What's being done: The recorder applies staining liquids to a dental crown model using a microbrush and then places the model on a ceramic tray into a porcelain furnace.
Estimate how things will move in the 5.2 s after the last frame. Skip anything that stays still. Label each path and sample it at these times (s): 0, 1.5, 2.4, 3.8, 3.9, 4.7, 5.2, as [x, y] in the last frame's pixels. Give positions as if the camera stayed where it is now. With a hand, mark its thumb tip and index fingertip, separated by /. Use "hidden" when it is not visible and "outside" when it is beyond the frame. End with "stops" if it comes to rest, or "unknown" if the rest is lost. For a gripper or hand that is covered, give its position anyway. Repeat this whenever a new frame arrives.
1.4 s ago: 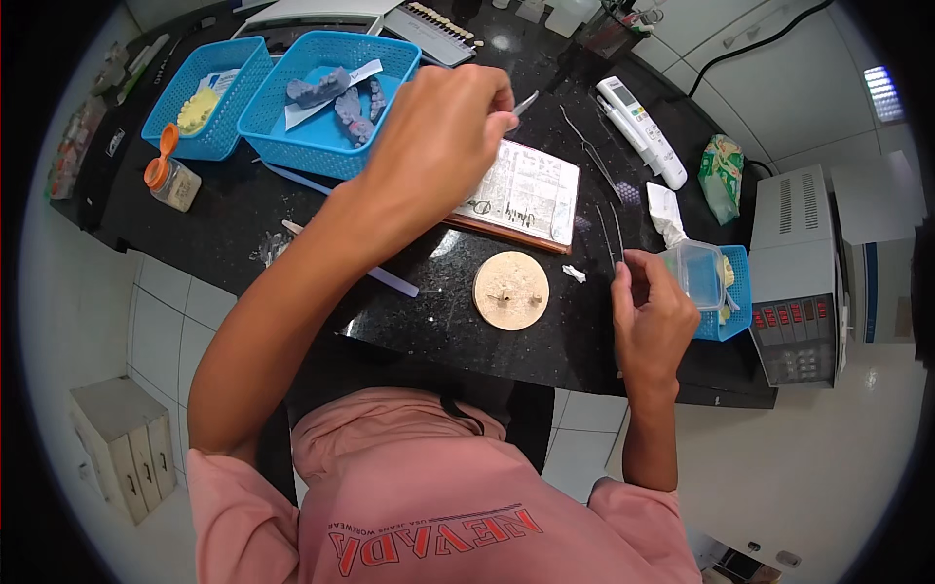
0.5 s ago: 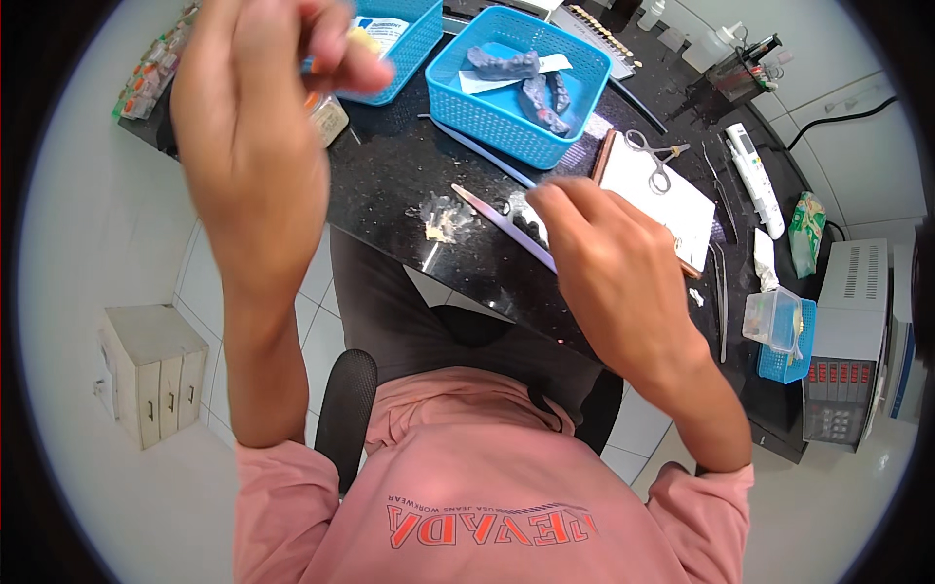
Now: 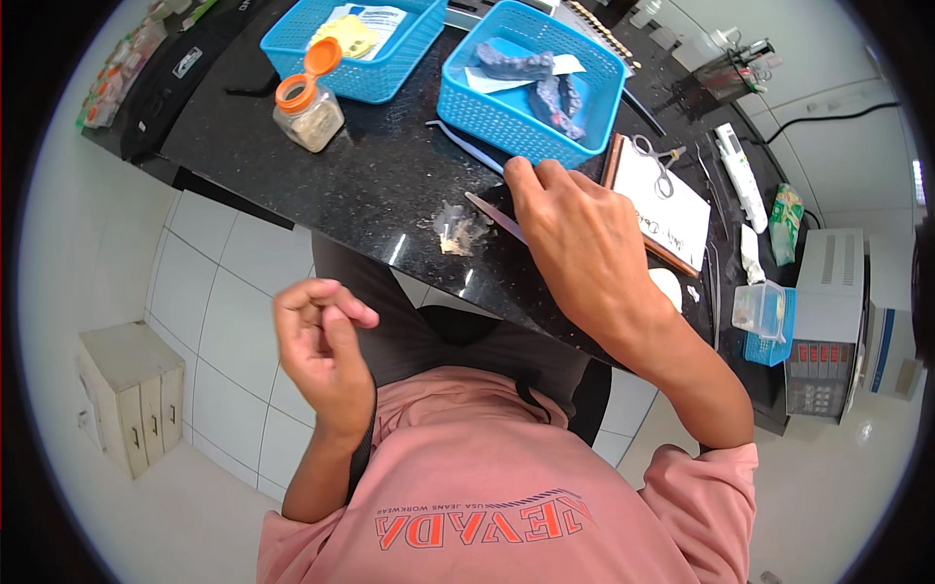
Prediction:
light blue dental hand instrument: [482, 156] [700, 361] [693, 358] [692, 358] [693, 359] [691, 362] [698, 367]
left hand: [336, 305]/[331, 283] [639, 345]/[660, 255] [641, 346]/[661, 253] [645, 345]/[663, 257] [645, 347]/[663, 257] [644, 345]/[662, 256] [643, 347]/[661, 247]
right hand: [534, 209]/[535, 191] [674, 378]/[693, 373] [668, 377]/[686, 371] [669, 377]/[686, 373] [671, 377]/[687, 373] [669, 379]/[687, 375] [667, 389]/[692, 384]

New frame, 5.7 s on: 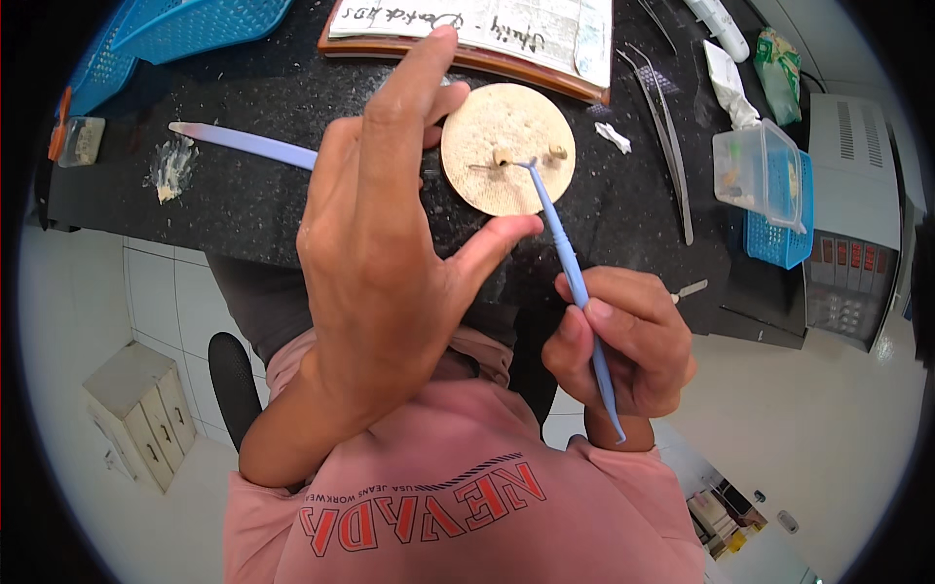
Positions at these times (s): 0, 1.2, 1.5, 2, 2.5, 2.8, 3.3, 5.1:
left hand: [516, 217]/[482, 30] [515, 213]/[463, 50] unknown

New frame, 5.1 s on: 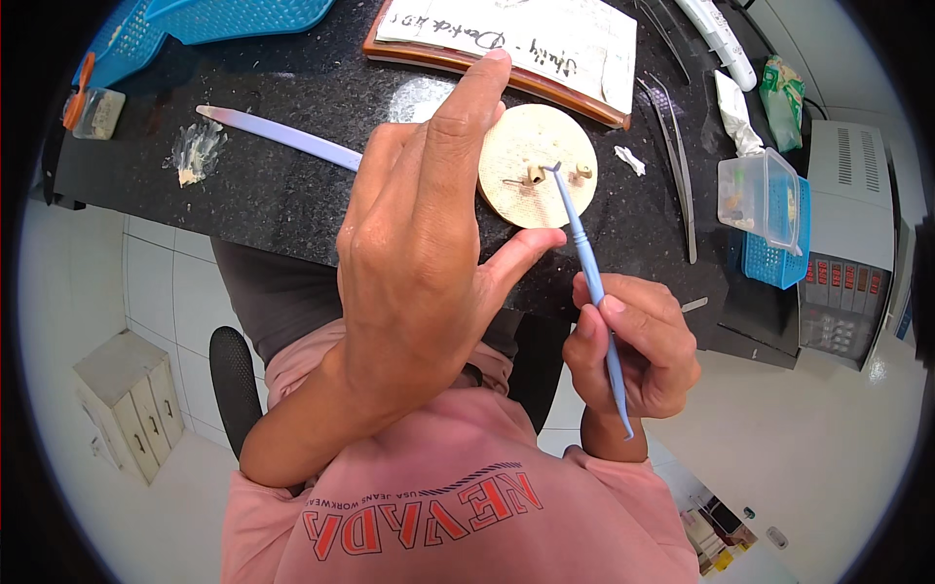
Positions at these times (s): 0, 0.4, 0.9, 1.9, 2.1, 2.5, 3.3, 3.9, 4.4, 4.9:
light blue dental hand instrument: [598, 295] [603, 304] [611, 317] [615, 320] [601, 317] [754, 332] [770, 160] [846, 199] [842, 257] [839, 338]
large crumpled white tissue: [736, 114] [736, 114] [736, 114] [736, 114] [736, 114] [736, 114] [700, 111] [784, 95] [797, 132] [720, 22]
left hand: [534, 229]/[518, 59] [537, 227]/[515, 60] [538, 227]/[514, 56] [545, 240]/[513, 62] [527, 239]/[495, 74] [578, 247]/[617, 68] [682, 88]/[686, 72] [821, 79]/[803, 30] [839, 129]/[885, 136] outside

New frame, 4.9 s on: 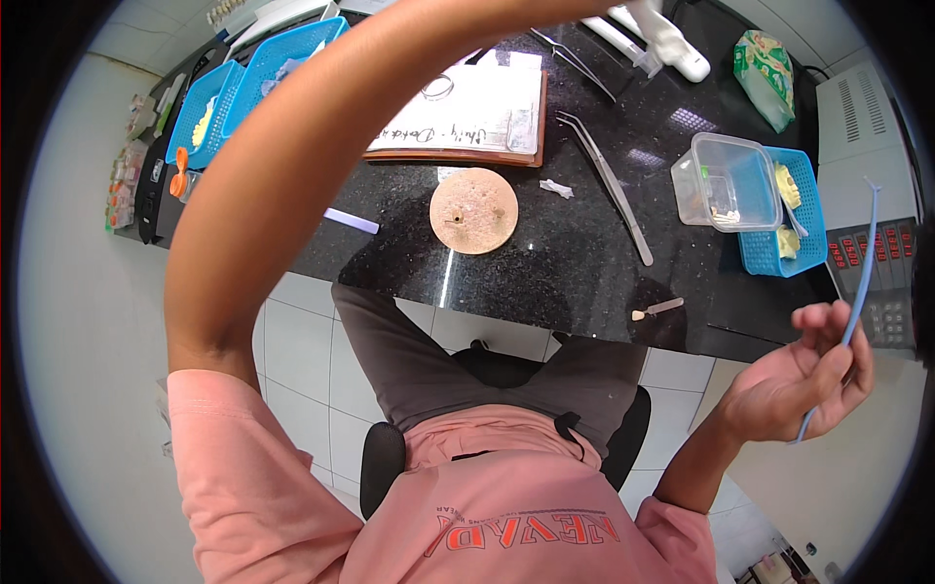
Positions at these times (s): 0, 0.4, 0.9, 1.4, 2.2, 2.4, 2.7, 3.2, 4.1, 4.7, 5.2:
light blue dental hand instrument: [856, 314] [662, 318] [345, 282] [337, 271] [573, 317] [555, 307] [547, 304] [546, 305] [560, 312] [619, 295] [586, 296]
large crumpled white tissue: [657, 32] [576, 11] stops
right hand: [849, 355]/[855, 327] [639, 364]/[679, 336] [346, 285]/[341, 275] [340, 273]/[333, 265] [558, 334]/[590, 328] [542, 321]/[567, 312] [537, 330]/[558, 315] [535, 333]/[559, 316] [543, 338]/[568, 322] [590, 320]/[636, 306] [568, 318]/[599, 308]

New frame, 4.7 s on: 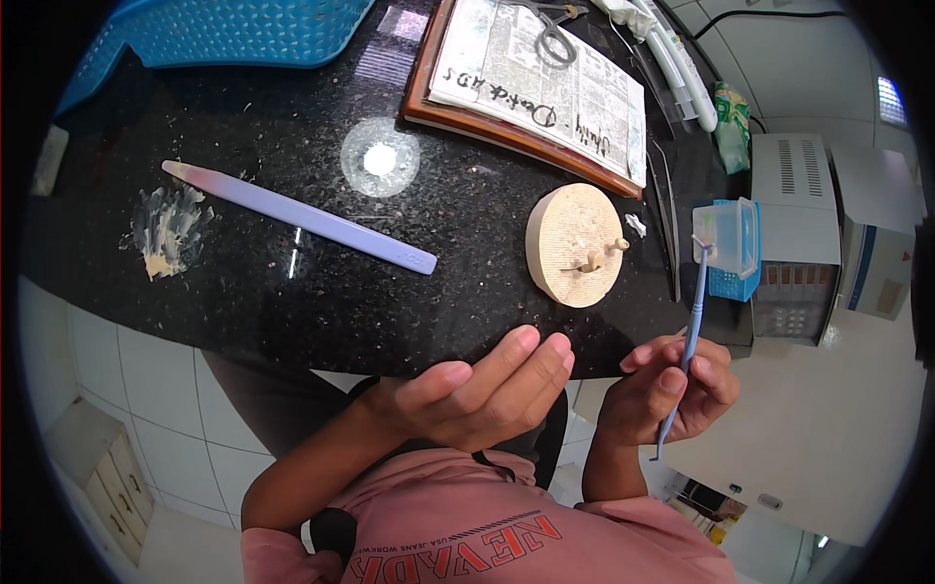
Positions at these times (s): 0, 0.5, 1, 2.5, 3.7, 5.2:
light blue dental hand instrument: [691, 347] [676, 355] [659, 368] [651, 365] [650, 376] [614, 356]
left hand: [542, 375]/[556, 362] [551, 390]/[565, 370] [555, 397]/[565, 352] [549, 379]/[565, 337] unknown
right hand: [670, 374]/[702, 355] [662, 378]/[692, 366] [642, 396]/[679, 381] [640, 383]/[668, 367] [639, 395]/[668, 377] [588, 373]/[634, 377]

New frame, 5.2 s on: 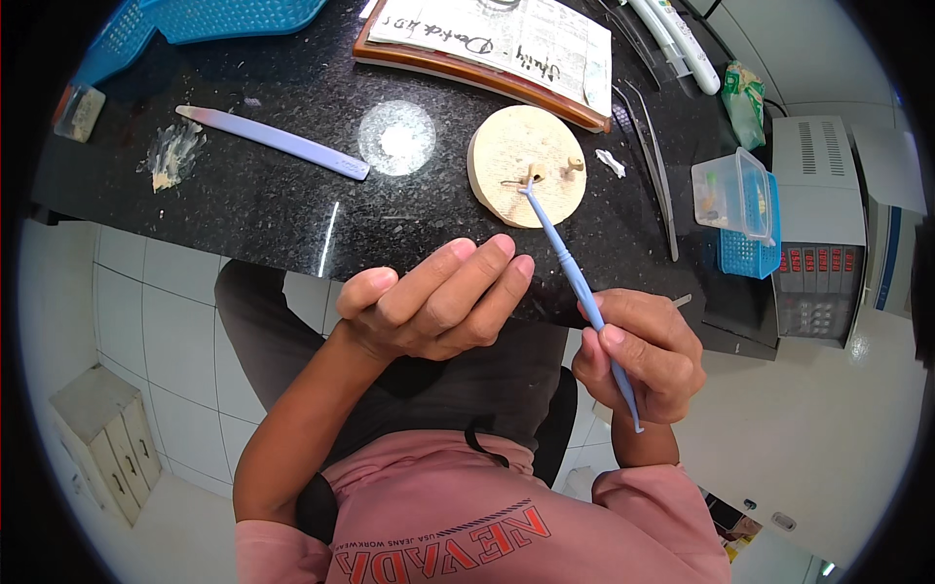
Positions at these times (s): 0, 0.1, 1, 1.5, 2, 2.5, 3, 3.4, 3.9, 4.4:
light blue dental hand instrument: [589, 304] [590, 302] [589, 311] [688, 262] [713, 2] outside outside outside outside outside
left hand: [506, 286]/[518, 271] [506, 284]/[517, 271] [500, 286]/[514, 269] [479, 299]/[509, 261] outside outside outside outside [209, 93]/[252, 109] [380, 355]/[369, 387]
right hand: [562, 326]/[607, 324] [562, 324]/[607, 321] [574, 324]/[609, 321] [684, 286]/[712, 270] outside outside outside outside [791, 99]/[802, 57] [775, 331]/[796, 332]

